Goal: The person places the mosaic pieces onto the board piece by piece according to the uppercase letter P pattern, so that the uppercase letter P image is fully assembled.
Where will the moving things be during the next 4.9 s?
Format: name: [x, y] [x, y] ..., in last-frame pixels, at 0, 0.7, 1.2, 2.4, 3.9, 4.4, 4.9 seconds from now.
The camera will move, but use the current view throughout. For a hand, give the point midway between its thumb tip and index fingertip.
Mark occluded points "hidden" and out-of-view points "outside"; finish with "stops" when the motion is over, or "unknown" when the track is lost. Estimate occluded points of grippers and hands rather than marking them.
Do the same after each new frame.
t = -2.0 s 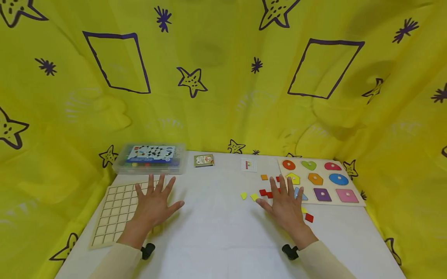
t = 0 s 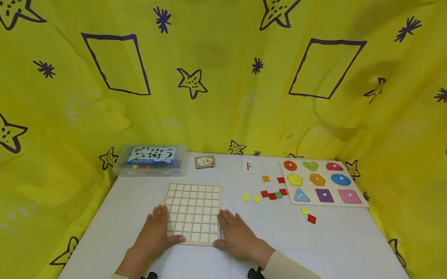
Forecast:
wooden grid board: [192, 213] [208, 217] [214, 217] stops
yellow square tile: [246, 198] [246, 198] [246, 198] [245, 199] [235, 190] [227, 190] [225, 194]
left hand: [176, 224] [188, 219] [184, 213] unknown
right hand: [218, 230] [238, 237] [238, 236] [248, 199] [239, 192] [230, 191] [228, 195]

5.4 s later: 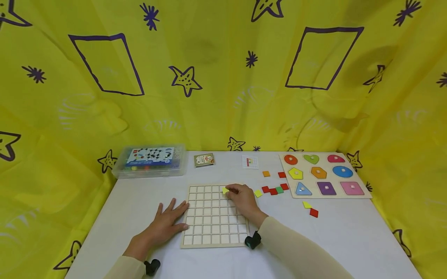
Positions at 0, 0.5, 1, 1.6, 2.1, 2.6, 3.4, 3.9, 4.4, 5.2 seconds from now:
right hand: [228, 191] [227, 195] [227, 196] [226, 197] [225, 196] [226, 194] [256, 171] [269, 172] [267, 174] [266, 176]

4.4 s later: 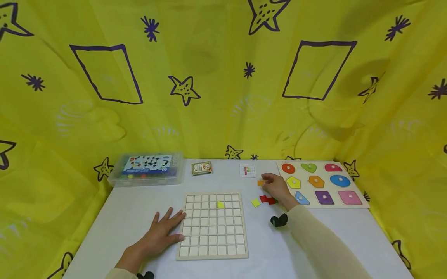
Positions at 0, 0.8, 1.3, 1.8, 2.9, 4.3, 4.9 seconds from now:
orange square tile: [261, 183] [260, 185] [260, 184] [260, 180] [225, 193] [214, 202] [213, 204]
right hand: [265, 182] [263, 184] [263, 185] [265, 179] [229, 194] [218, 203] [216, 205]

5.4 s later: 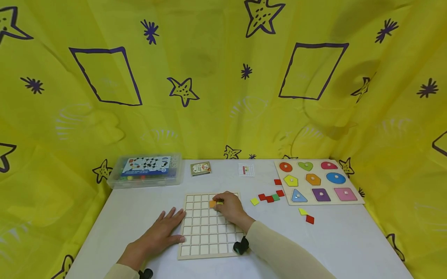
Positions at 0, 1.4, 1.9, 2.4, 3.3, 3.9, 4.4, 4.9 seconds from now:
right hand: [216, 205] [222, 196] [244, 189] [275, 190] [315, 218] stops

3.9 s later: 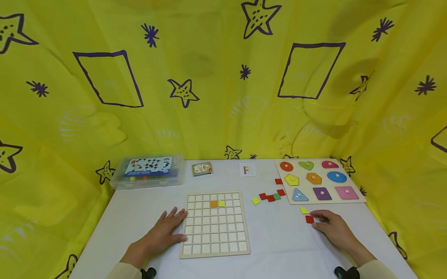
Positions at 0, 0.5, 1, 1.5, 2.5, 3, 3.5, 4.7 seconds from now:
red square tile: [309, 219] [309, 218] [310, 215] [307, 210] [281, 196] [261, 192] [241, 193] [209, 196]
right hand: [316, 220] [314, 219] [316, 216] [313, 211] [287, 197] [266, 193] [246, 194] [214, 197]

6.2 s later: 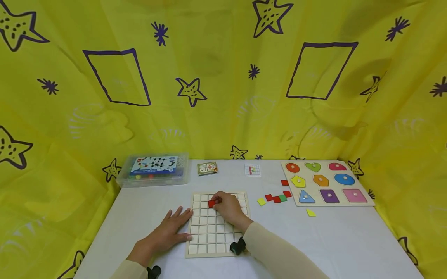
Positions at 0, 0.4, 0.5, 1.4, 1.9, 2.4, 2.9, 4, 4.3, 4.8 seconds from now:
red square tile: [277, 200] [277, 200] [277, 200] [277, 200] [277, 200] [277, 200] hidden [277, 200] [277, 208] [277, 210]
right hand: [216, 205] [216, 205] [216, 205] [216, 202] [218, 197] [225, 193] [252, 191] [280, 201] [280, 207] [282, 211]

